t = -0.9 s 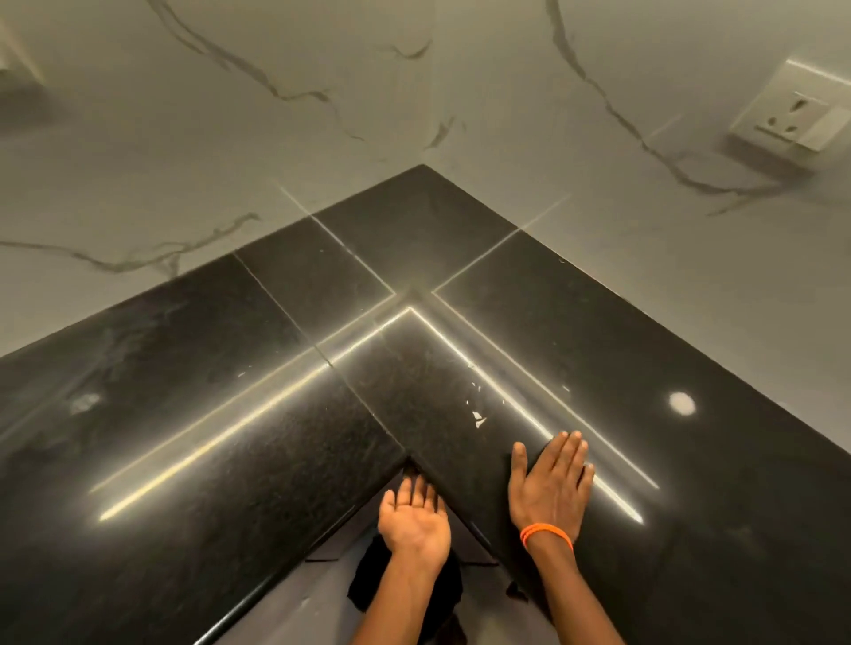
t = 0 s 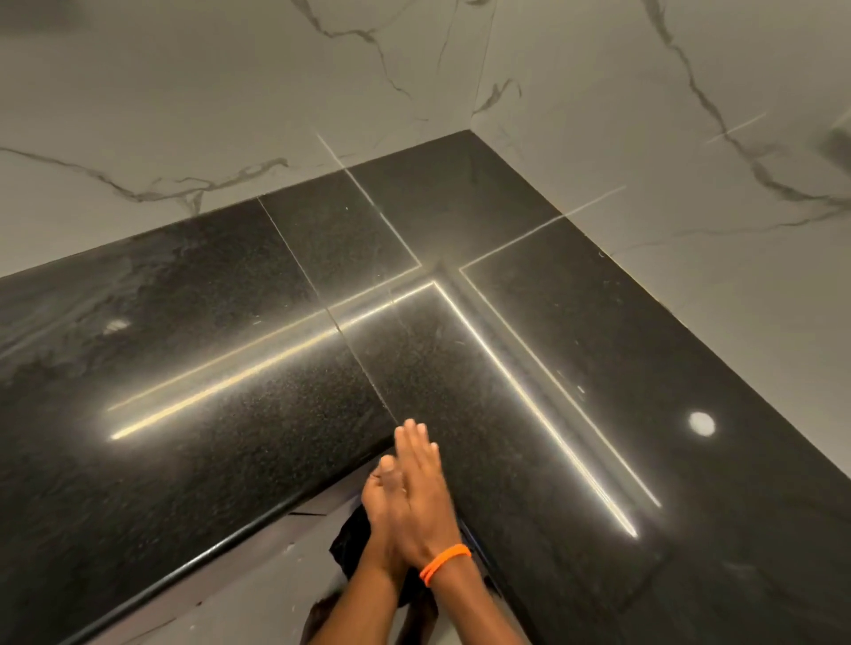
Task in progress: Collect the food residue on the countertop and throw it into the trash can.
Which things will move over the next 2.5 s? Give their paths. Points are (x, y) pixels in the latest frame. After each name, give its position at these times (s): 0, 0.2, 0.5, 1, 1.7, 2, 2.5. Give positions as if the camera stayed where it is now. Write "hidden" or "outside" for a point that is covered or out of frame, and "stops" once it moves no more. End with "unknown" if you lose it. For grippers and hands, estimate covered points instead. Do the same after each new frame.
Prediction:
small pale food scraps: (416, 465) (402, 479) (388, 509) (367, 551) (383, 550) (383, 550) hidden

